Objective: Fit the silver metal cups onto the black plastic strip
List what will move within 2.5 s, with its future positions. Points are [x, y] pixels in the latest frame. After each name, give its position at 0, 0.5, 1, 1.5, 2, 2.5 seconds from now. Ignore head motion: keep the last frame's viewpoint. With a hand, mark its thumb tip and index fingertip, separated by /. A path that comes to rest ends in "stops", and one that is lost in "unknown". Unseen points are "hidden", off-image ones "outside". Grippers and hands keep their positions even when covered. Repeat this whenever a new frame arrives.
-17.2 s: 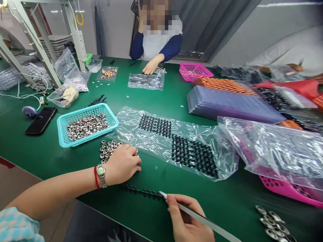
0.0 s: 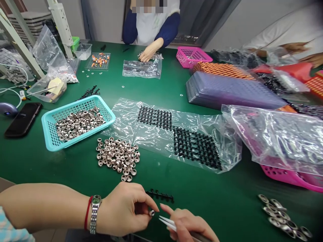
black plastic strip: [154, 194] [154, 194] [148, 192] [142, 190] [145, 193] [148, 194]
left hand: [146, 217]/[159, 218] [144, 216]/[158, 219] [99, 144]/[103, 139] [120, 177]/[123, 178] [145, 206]/[145, 201] [144, 207]/[144, 208]

